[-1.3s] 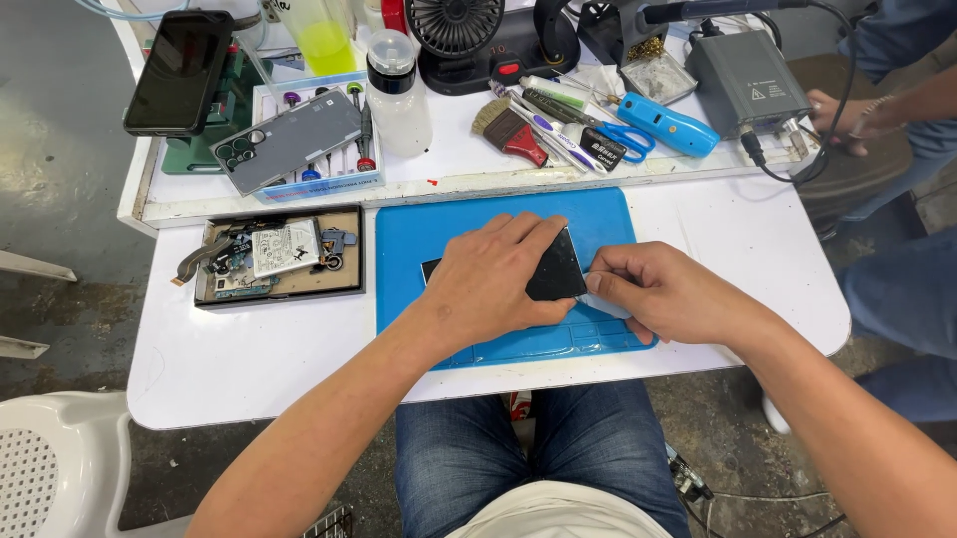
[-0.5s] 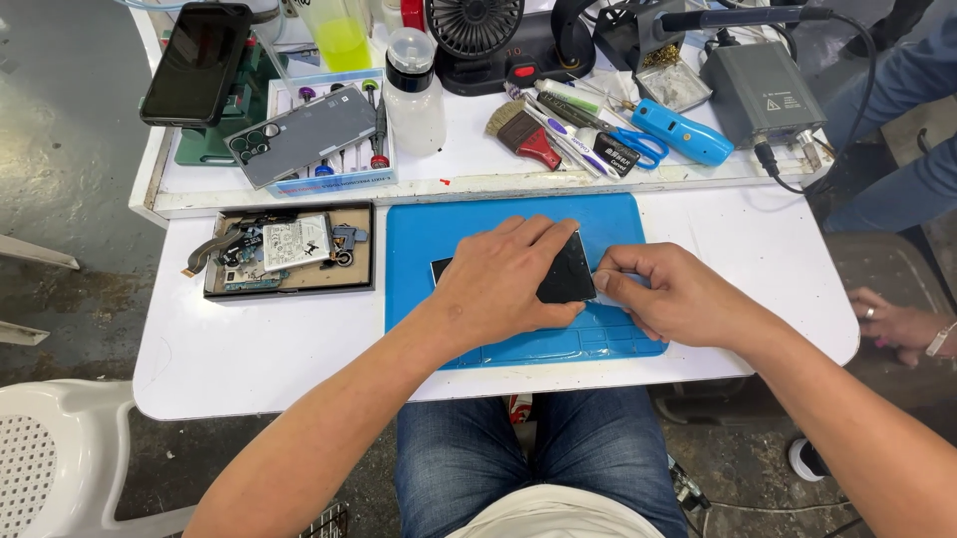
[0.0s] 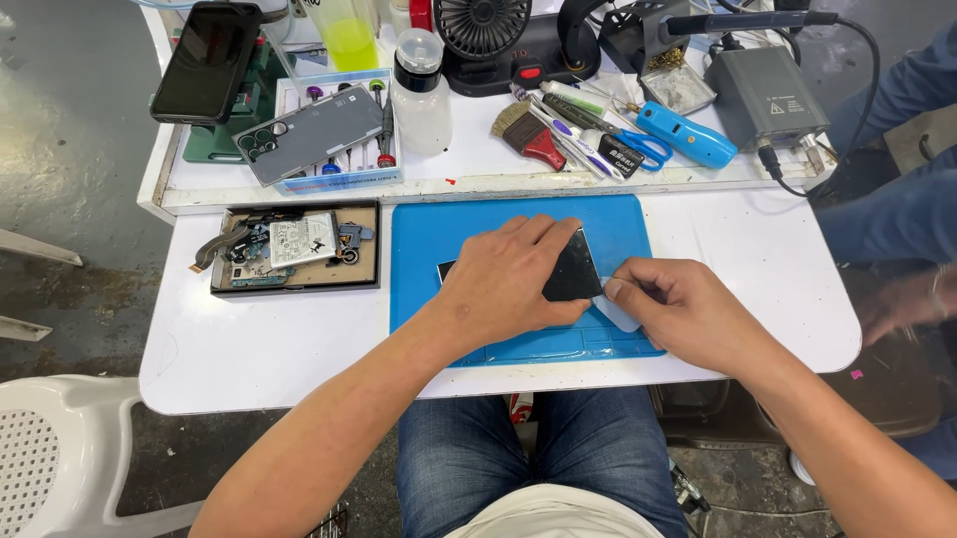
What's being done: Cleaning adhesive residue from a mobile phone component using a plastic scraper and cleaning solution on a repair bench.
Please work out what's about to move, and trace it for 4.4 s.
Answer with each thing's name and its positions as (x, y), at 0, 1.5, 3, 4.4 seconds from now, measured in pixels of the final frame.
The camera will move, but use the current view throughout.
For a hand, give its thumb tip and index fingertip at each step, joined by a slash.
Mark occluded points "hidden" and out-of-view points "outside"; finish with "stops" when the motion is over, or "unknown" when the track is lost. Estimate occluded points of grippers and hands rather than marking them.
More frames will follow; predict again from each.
thin pale blue plastic scraper: (616, 311) (610, 296) (609, 304) (608, 284)
right hand: (620, 290)/(613, 312) (605, 275)/(606, 303) (612, 280)/(608, 303) (597, 260)/(603, 284)

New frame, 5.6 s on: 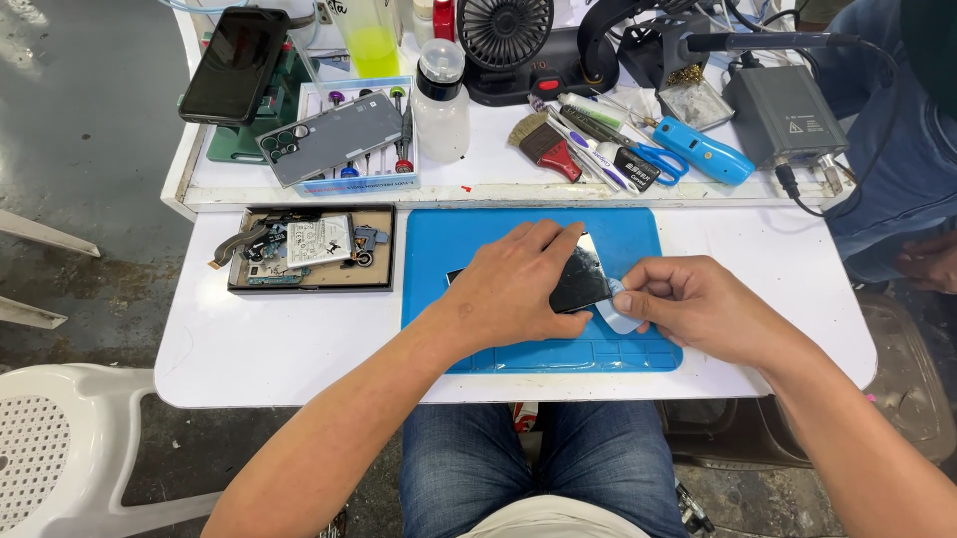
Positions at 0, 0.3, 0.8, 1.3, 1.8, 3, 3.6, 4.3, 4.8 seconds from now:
thin pale blue plastic scraper: (616, 312) (614, 313) (615, 308) (622, 300) (621, 292) (620, 301) (617, 284) (623, 293) (616, 298)
right hand: (615, 300)/(625, 323) (617, 298)/(628, 324) (619, 290)/(620, 314) (615, 277)/(616, 304) (613, 267)/(613, 295) (615, 280)/(609, 297) (607, 267)/(603, 284) (622, 274)/(617, 293) (621, 282)/(617, 300)

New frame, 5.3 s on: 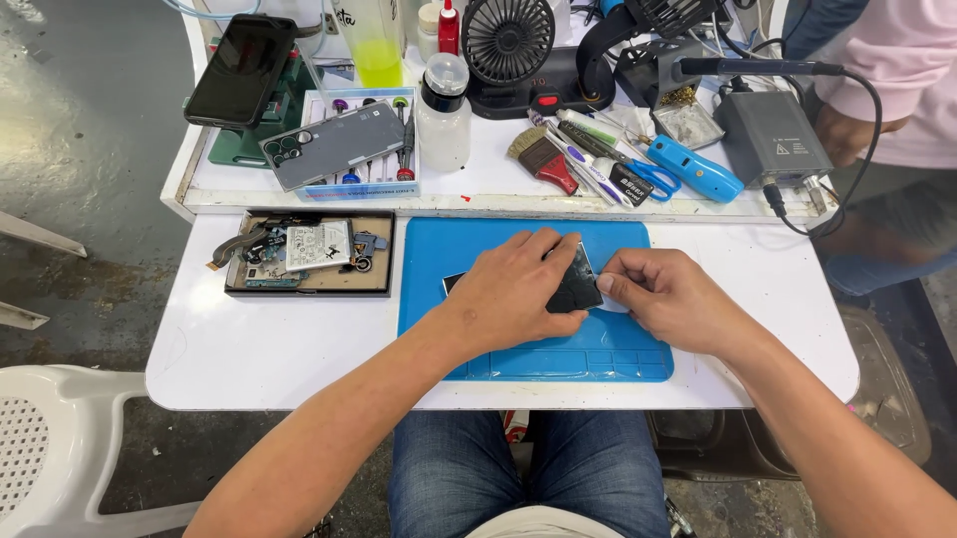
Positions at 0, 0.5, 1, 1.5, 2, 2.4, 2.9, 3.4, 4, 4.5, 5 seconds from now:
thin pale blue plastic scraper: (613, 302) (615, 297) (609, 313) (609, 308) (610, 285) (608, 282) (612, 285) (614, 299) (611, 311) (611, 309) (613, 298)
right hand: (608, 283)/(606, 302) (605, 273)/(604, 292) (617, 300)/(616, 318) (613, 287)/(610, 306) (603, 270)/(597, 288) (599, 267)/(593, 282) (606, 265)/(600, 280) (618, 281)/(610, 298) (615, 291)/(610, 302) (613, 284)/(609, 297) (608, 275)/(604, 288)

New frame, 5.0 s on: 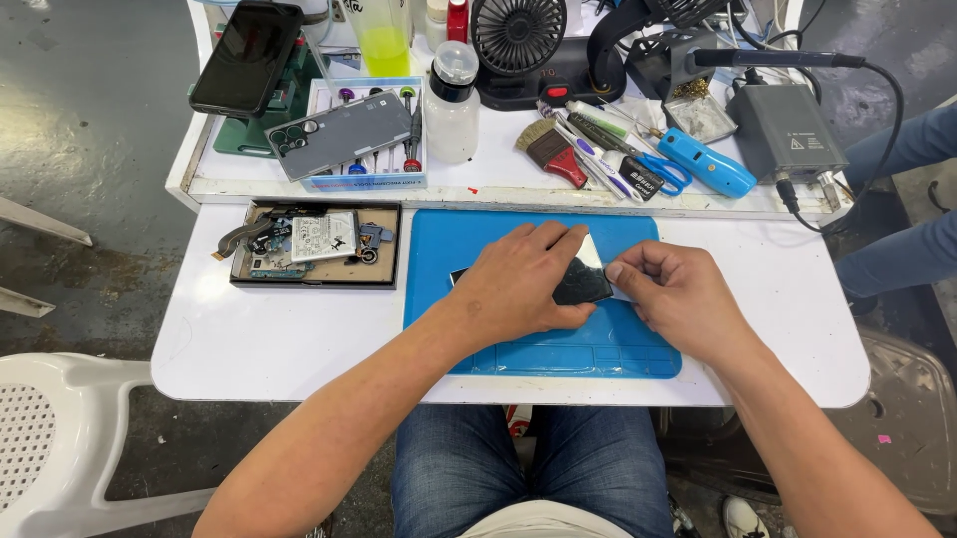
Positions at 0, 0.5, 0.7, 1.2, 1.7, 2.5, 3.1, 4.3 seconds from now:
right hand: (617, 270)/(613, 282) (613, 260)/(610, 273) (610, 261)/(608, 274) (621, 267)/(616, 279) (629, 289)/(624, 301) (613, 268)/(609, 280) (611, 258)/(610, 269) (620, 280)/(619, 299)

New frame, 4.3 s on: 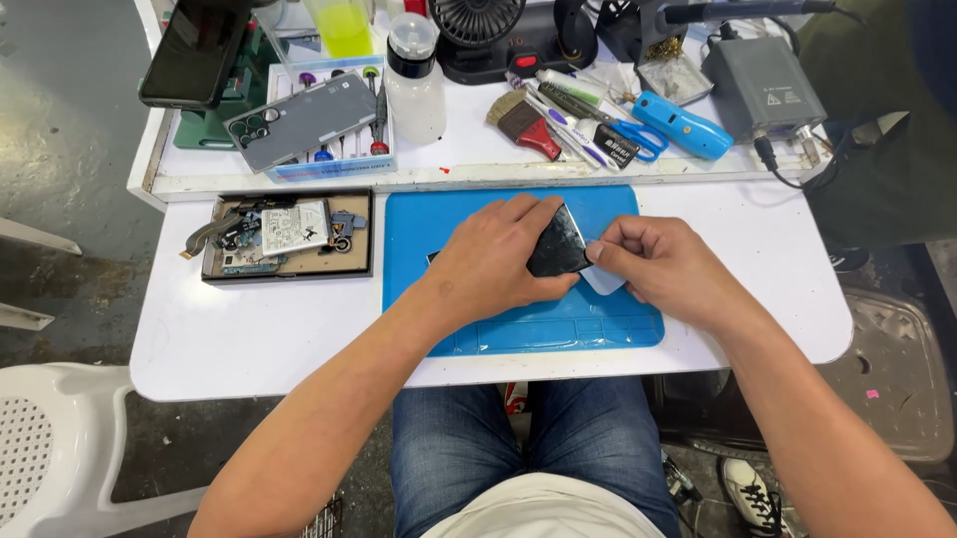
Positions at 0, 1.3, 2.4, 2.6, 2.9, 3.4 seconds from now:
thin pale blue plastic scraper: (603, 278) (598, 255) (599, 254) (602, 258) (603, 269) (596, 250)
right hand: (598, 253)/(597, 272) (583, 232)/(582, 249) (587, 234)/(589, 251) (591, 238)/(595, 259) (596, 248)/(596, 267) (584, 235)/(583, 254)

